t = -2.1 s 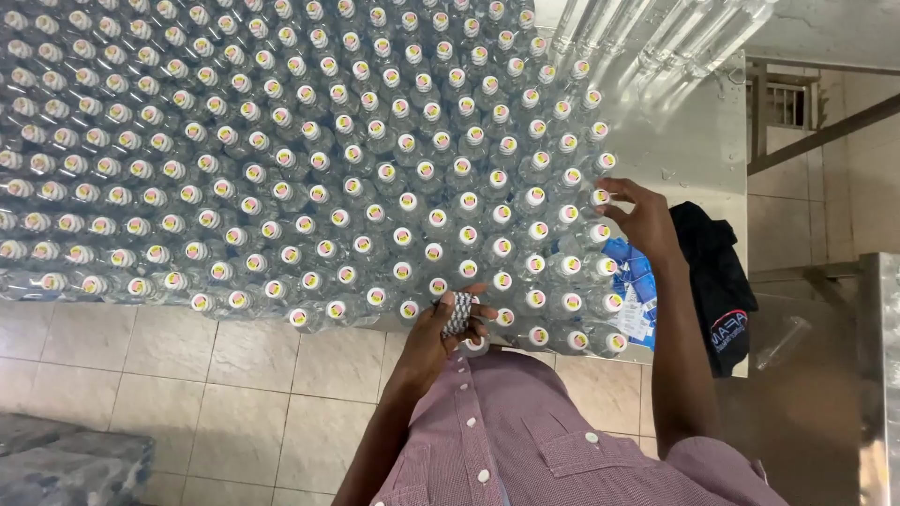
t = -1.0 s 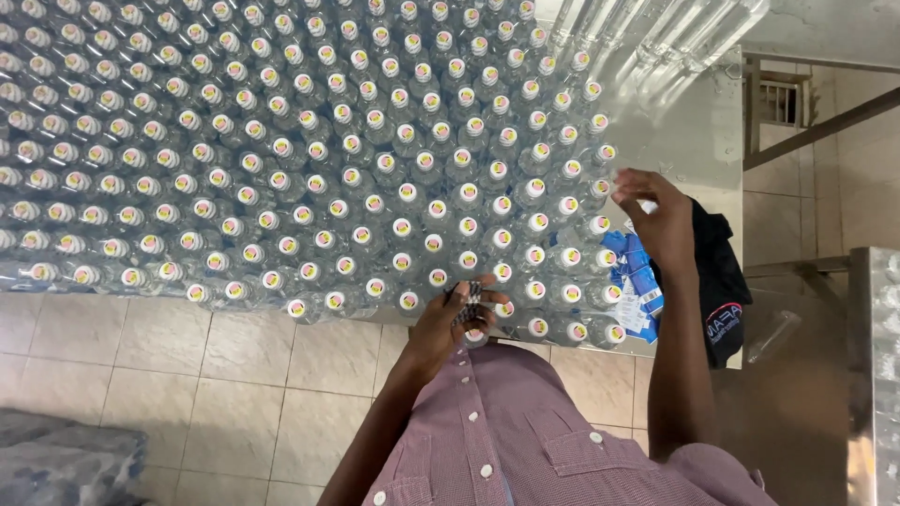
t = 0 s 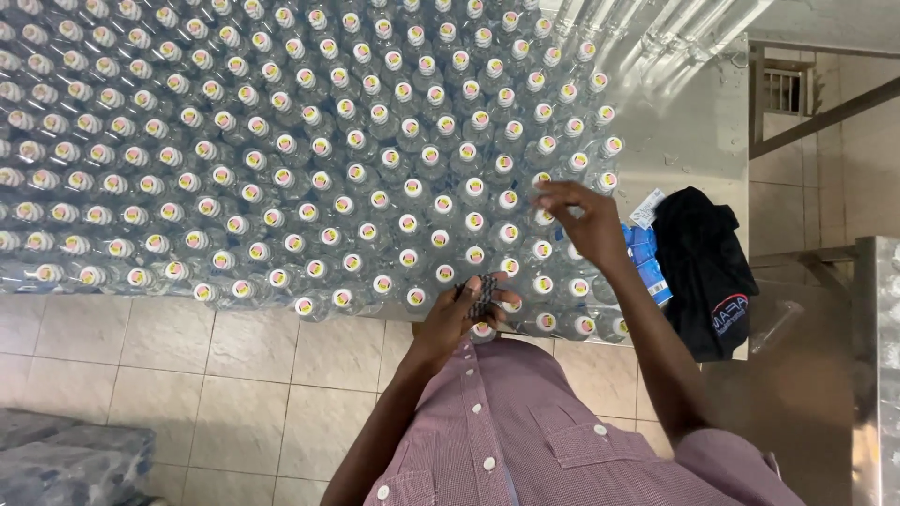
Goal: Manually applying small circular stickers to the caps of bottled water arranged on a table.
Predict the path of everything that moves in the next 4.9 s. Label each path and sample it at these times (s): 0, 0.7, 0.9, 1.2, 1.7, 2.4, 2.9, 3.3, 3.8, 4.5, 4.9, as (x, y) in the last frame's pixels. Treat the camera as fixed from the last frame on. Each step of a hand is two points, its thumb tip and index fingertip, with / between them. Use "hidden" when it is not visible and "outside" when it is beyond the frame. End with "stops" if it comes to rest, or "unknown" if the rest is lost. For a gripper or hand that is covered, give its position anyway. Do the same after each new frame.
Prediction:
bundle of clear printed cap seals: (482, 297) (454, 303) (453, 303) (454, 302) (451, 301) (488, 307) (497, 299) (480, 298) (480, 297) (477, 303) (474, 301)
clear cap seal: (541, 204) (544, 182) (544, 182) (544, 183) (545, 182) hidden hidden hidden hidden hidden hidden
clear cap seal: hidden hidden hidden hidden hidden hidden (520, 267) (582, 178) (585, 179) (578, 194) (575, 201)
left hand: (478, 280)/(506, 275) (443, 285)/(472, 277) (441, 284)/(472, 280) (444, 284)/(473, 277) (440, 283)/(470, 274) (491, 285)/(514, 298) (495, 284)/(517, 309) (475, 287)/(500, 286) (473, 287)/(499, 287) (468, 289)/(495, 287) (465, 288)/(491, 287)
right hand: (541, 203)/(537, 197) (547, 192)/(547, 181) (545, 193)/(547, 179) (549, 193)/(548, 172) (545, 191)/(539, 169) (496, 298)/(488, 270) (528, 271)/(521, 255) (595, 178)/(581, 162) (603, 175)/(595, 165) (584, 188)/(575, 178) (577, 206)/(577, 202)

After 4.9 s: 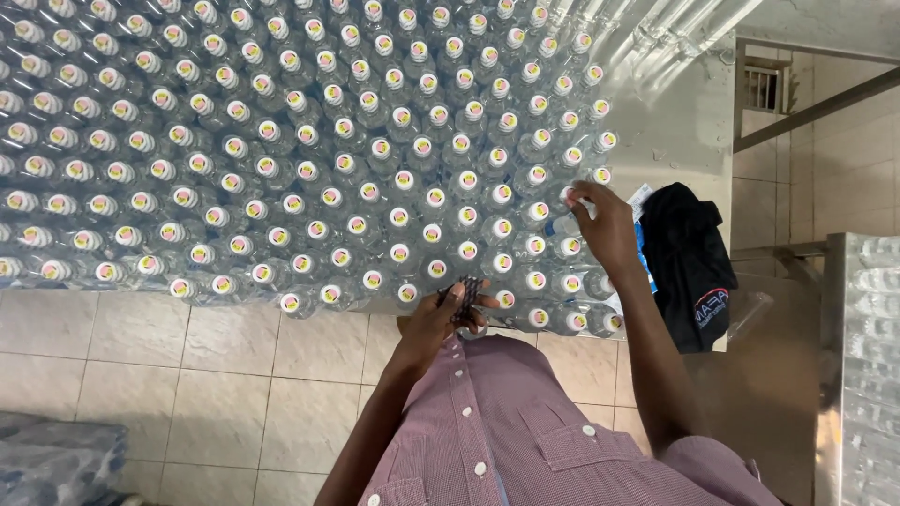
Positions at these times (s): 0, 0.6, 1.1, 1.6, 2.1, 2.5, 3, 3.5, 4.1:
bundle of clear printed cap seals: (468, 298) (469, 295) (474, 292) (499, 302) (503, 303) (504, 304) stops
clear cap seal: hidden hidden hidden hidden (553, 262) (614, 195) (605, 209) stops
left hand: (460, 285)/(486, 283) (460, 281)/(487, 279) (469, 278)/(495, 276) (503, 280)/(520, 304) (505, 289)/(524, 304) (504, 290)/(525, 293) stops
right hand: (571, 200)/(571, 196) (570, 202)/(576, 186) (572, 213)/(579, 193) (505, 293)/(506, 267) (558, 270)/(553, 256) (623, 198)/(616, 181) (601, 216)/(607, 207) (596, 221)/(599, 201) (597, 227)/(598, 199)

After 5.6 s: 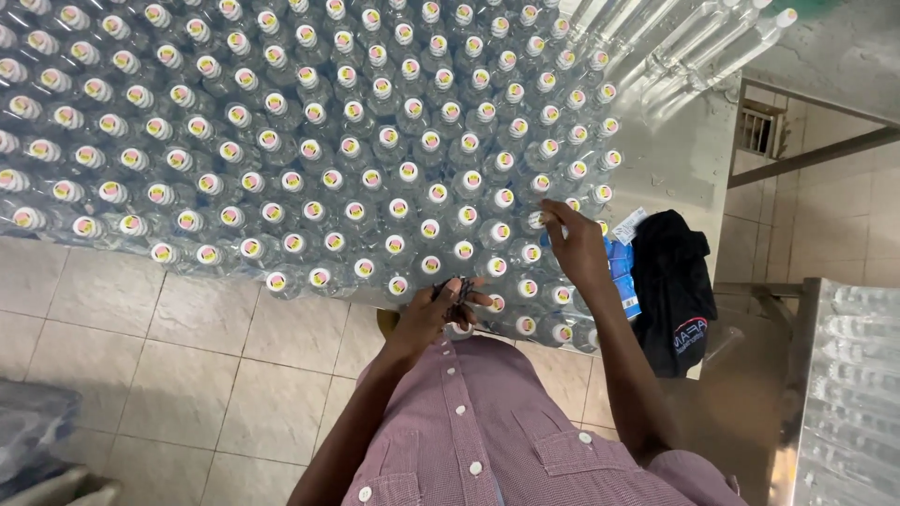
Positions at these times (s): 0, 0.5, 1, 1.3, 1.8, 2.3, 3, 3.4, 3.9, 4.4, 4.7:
bundle of clear printed cap seals: (461, 297) (466, 294) (478, 301) (484, 302) (419, 280) (363, 259) (334, 249) (335, 252) (328, 256) (327, 258) (339, 248)
clear cap seal: hidden hidden hidden hidden hidden (405, 209) (401, 151) (404, 157) (391, 163) (394, 167) (383, 157)
left hand: (457, 280)/(481, 277) (464, 279)/(487, 278) (474, 284)/(499, 281) (480, 287)/(505, 284) (439, 268)/(447, 302) (366, 240)/(395, 256) (324, 232)/(363, 237) (324, 236)/(363, 240) (319, 238)/(356, 242) (316, 240)/(357, 245) (331, 229)/(369, 238)
right hand: (547, 219)/(539, 204) (535, 230)/(543, 222) (533, 232)/(535, 205) (525, 255)/(537, 229) (441, 282)/(444, 258) (417, 214)/(413, 210) (412, 159)/(398, 145) (415, 157)/(406, 140) (406, 171)/(396, 153) (399, 179)/(391, 155) (390, 186)/(384, 178)

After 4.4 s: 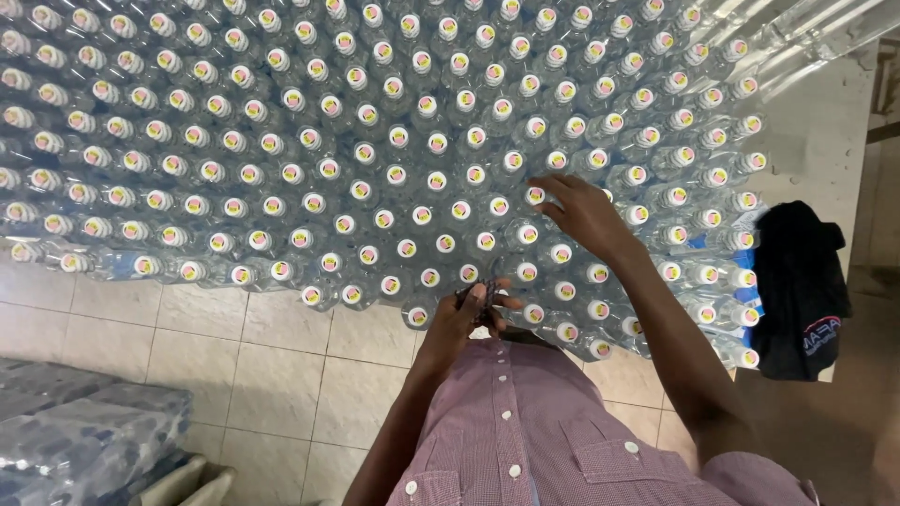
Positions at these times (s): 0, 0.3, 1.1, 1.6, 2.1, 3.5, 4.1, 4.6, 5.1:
bundle of clear printed cap seals: (485, 299) (502, 291) (540, 295) (525, 290) (528, 289) (558, 300) (555, 291) stops
clear cap seal: hidden hidden (565, 267) (607, 197) (609, 198) hidden hidden hidden hidden
clear cap seal: hidden hidden hidden hidden hidden (573, 285) (651, 212) stops
left hand: (479, 285)/(508, 281) (498, 275)/(526, 276) (547, 274)/(568, 296) (521, 276)/(546, 277) (523, 276)/(547, 275) (571, 283)/(585, 303) (556, 277)/(576, 282) stops
right hand: (537, 207)/(528, 182) (545, 222)/(538, 214) (570, 272)/(566, 249) (618, 197)/(606, 177) (611, 208)/(611, 192) (572, 296)/(577, 270) (655, 221)/(651, 199) (645, 219)/(645, 211) (645, 230)/(645, 224)

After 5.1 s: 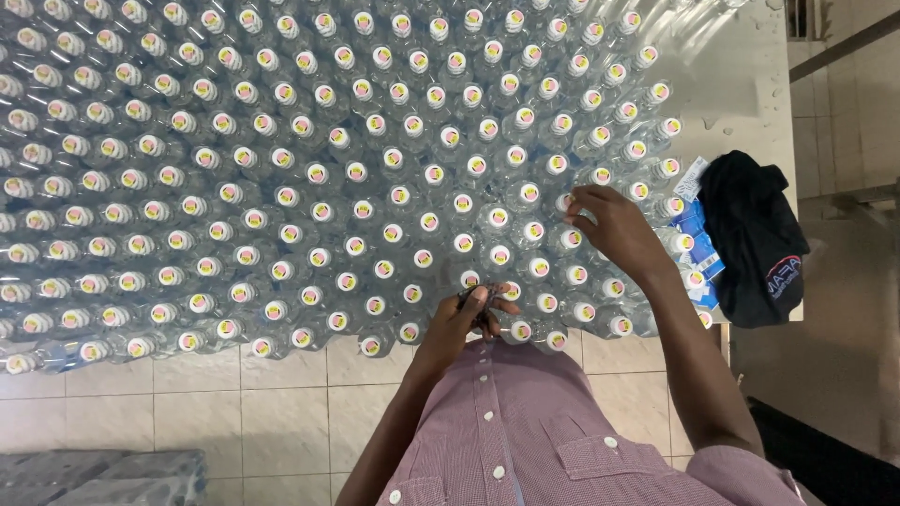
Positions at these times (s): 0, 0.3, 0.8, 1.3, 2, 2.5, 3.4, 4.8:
bundle of clear printed cap seals: (487, 301) (486, 303) (486, 300) (473, 309) (440, 311) (434, 312) (428, 330) (403, 286)
clear cap seal: hidden hidden hidden (492, 286) (492, 218) (492, 219) hidden hidden
clear cap seal: hidden hidden hidden hidden hidden hidden (446, 307) (457, 243)
left hand: (482, 289)/(507, 285) (481, 289)/(507, 286) (487, 285)/(515, 288) (478, 288)/(503, 306) (432, 298)/(463, 288) (428, 300)/(460, 292) (440, 307)/(457, 348) (397, 278)/(405, 263)
right hand: (570, 219)/(569, 213) (568, 218)/(568, 201) (508, 288)/(509, 261) (495, 288)/(487, 268) (504, 223)/(496, 212) (493, 233)/(492, 219) (449, 319)/(446, 295) (457, 257)/(455, 239)

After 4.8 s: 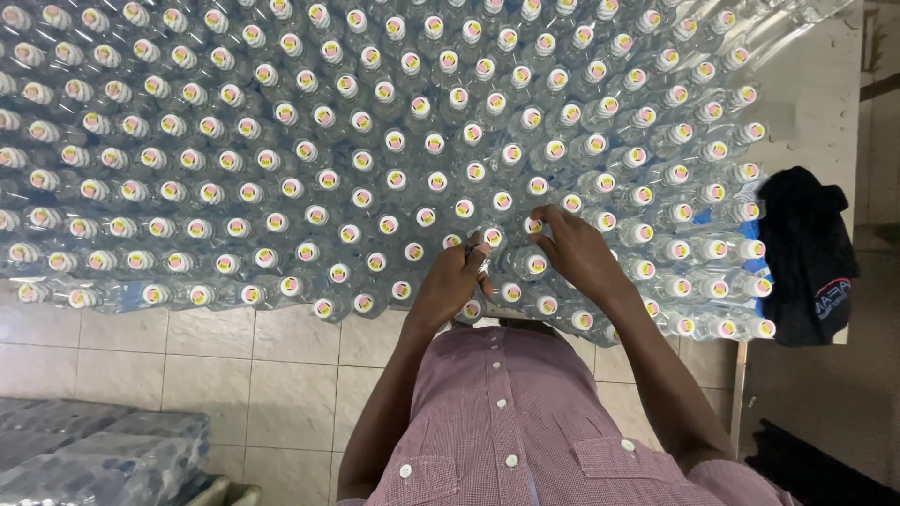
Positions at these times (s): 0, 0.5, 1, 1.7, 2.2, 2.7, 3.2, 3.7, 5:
bundle of clear printed cap seals: (480, 261) (513, 295) (542, 310) (544, 317) (556, 319) (570, 316) (615, 330) (642, 329) (592, 326)
clear cap seal: hidden hidden (557, 303) (624, 209) (613, 223) (608, 221) hidden hidden hidden
clear cap seal: hidden hidden hidden hidden hidden hidden hidden (640, 311) (654, 236)
left hand: (480, 252)/(481, 239) (523, 280)/(540, 304) (552, 308)/(554, 337) (555, 300)/(573, 298) (567, 301)/(580, 302) (585, 300)/(598, 306) (642, 317)/(631, 359) (658, 329)/(644, 363) (607, 315)/(618, 320)
right hand: (533, 239)/(532, 221) (517, 306)/(520, 272) (554, 320)/(555, 292) (627, 215)/(619, 201) (613, 232)/(616, 225) (609, 237)/(613, 221) (616, 326)/(614, 302) (642, 323)/(640, 300) (653, 248)/(658, 217)

